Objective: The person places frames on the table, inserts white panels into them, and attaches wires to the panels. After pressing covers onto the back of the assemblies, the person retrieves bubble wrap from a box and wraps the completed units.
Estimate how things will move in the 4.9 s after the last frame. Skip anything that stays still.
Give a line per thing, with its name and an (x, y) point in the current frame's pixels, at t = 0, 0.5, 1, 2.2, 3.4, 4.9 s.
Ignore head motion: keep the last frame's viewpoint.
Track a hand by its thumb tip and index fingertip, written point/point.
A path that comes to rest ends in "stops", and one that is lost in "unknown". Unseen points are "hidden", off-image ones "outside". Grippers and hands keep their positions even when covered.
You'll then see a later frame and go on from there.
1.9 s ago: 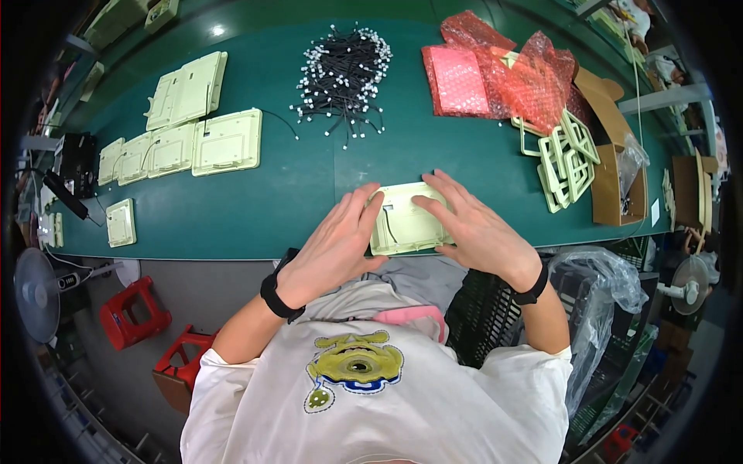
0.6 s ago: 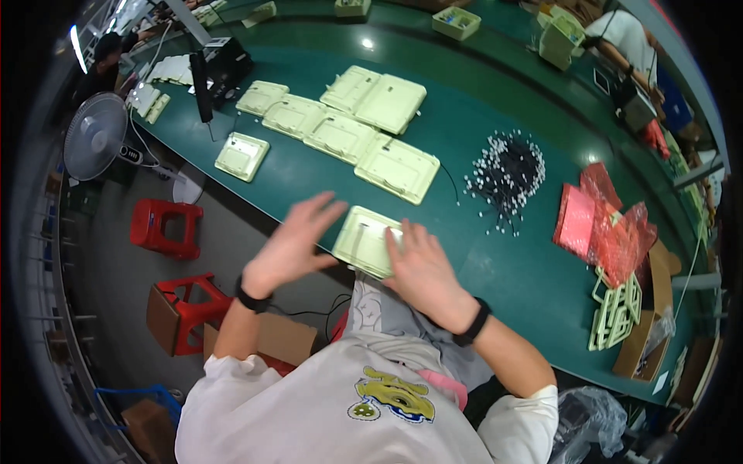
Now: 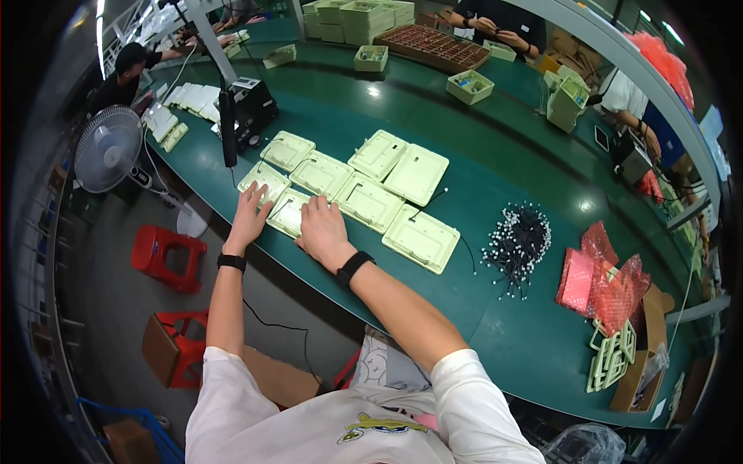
pale green assembled unit with wire: (291, 213) (285, 199) (291, 192) stops
stack of pale green covers: (417, 174) (417, 174) (414, 174) (474, 180) stops
small stack of pale green covers: (377, 154) (377, 154) (385, 148) (442, 153) stops
pale green assembled unit: (420, 238) (420, 238) (420, 238) (419, 218) (435, 220) (435, 220)
left hand: (269, 207)/(265, 187) (269, 186)/(267, 173) (397, 165)/(384, 140) (341, 201)/(360, 167) (609, 340)/(613, 334) (573, 330)/(591, 327)
right hand: (300, 243)/(309, 209) (304, 219)/(313, 189) (413, 174)/(445, 172) (419, 245)/(413, 219) (612, 352)/(620, 339) (581, 364)/(589, 360)

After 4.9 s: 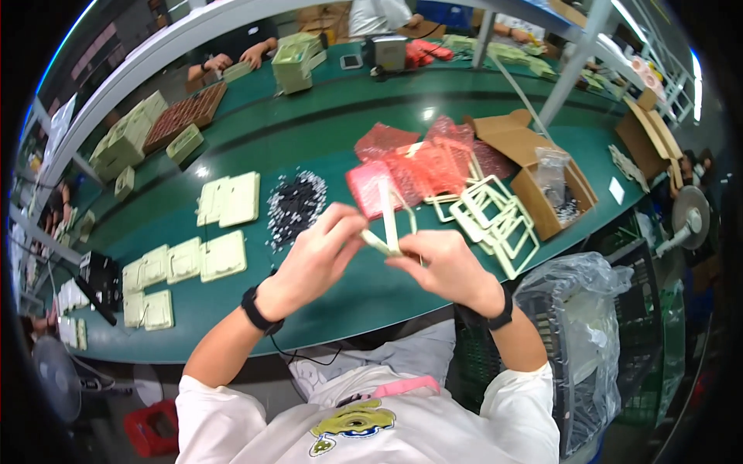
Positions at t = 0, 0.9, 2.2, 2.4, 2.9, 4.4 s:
pale green rectangular frame: (381, 220) (301, 305) stops
pale green rectangular frame: (397, 218) (364, 286) stops
pink bubble wrap pouch: (370, 188) (375, 187) (354, 188) (356, 192) (348, 196) (348, 196)
white panel: hidden hidden (390, 179) (400, 170) (380, 192) (291, 304)
white panel: hidden hidden hidden (402, 180) (389, 226) (361, 289)
left hand: (354, 240)/(362, 223) (283, 335)/(276, 314) (350, 178)/(353, 175) (351, 180)/(351, 176) (378, 195)/(355, 182) (286, 332)/(288, 290)
right hand: (400, 257)/(404, 246) (376, 201)/(399, 183) (393, 182)/(393, 182) (407, 173)/(410, 173) (384, 203)/(387, 200) (382, 308)/(353, 288)

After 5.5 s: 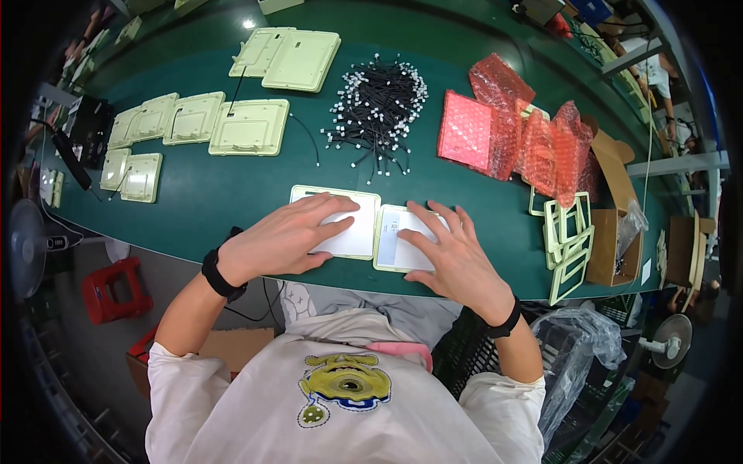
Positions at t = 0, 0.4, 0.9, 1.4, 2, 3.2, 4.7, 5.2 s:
black wire with white connectors: hidden hidden hidden hidden hidden hidden (351, 130) (304, 144)
black wire with white connectors: hidden hidden hidden hidden hidden hidden (417, 154) (428, 209)
left hand: (324, 257)/(350, 224) (315, 253)/(350, 225) (312, 250)/(349, 226) (300, 247)/(329, 209) (296, 240)/(336, 205) (363, 275)/(388, 235) (352, 144)/(350, 147) (315, 179)/(317, 176)
right hand: (414, 278)/(407, 235) (370, 260)/(377, 220) (373, 257)/(383, 214) (374, 258)/(382, 208) (374, 256)/(384, 188) (432, 263)/(425, 232) (402, 185)/(406, 186) (407, 219)/(408, 212)

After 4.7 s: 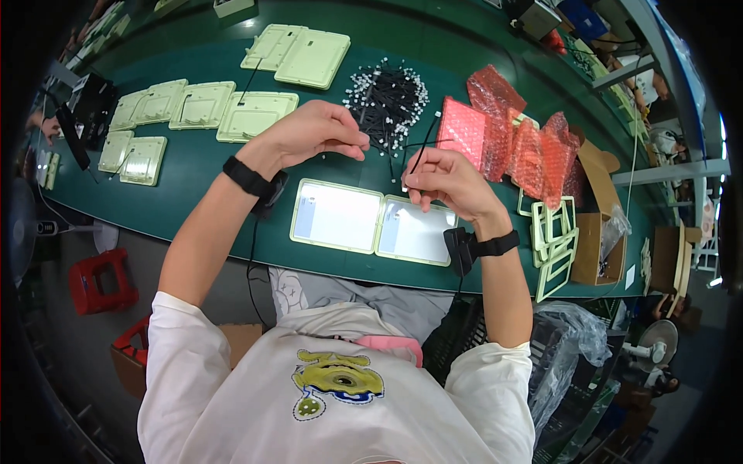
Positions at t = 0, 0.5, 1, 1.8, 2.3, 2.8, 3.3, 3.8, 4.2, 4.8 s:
black wire with white connectors: (361, 125) (316, 135) (304, 175) (297, 189) (302, 203) (312, 199) (316, 194) (311, 186) (307, 208) (307, 208)
black wire with white connectors: (421, 151) (426, 204) (422, 218) (420, 224) (418, 223) (419, 225) (417, 224) (407, 219) (410, 231) (410, 231)
left hand: (361, 139)/(358, 141) (323, 169)/(324, 167) (311, 193)/(309, 190) (305, 198)/(308, 193) (307, 203)/(307, 197) (303, 199)/(301, 196) (306, 196)/(306, 196) (304, 200)/(302, 197) (299, 202)/(305, 195) (379, 150)/(374, 131)
right hand: (406, 178)/(409, 180) (407, 213)/(408, 206) (411, 213)/(408, 208) (415, 217)/(407, 213) (411, 215)/(405, 207) (412, 216)/(406, 203) (414, 217)/(407, 207) (415, 215)/(403, 205) (432, 198)/(427, 177) (422, 164)/(427, 163)

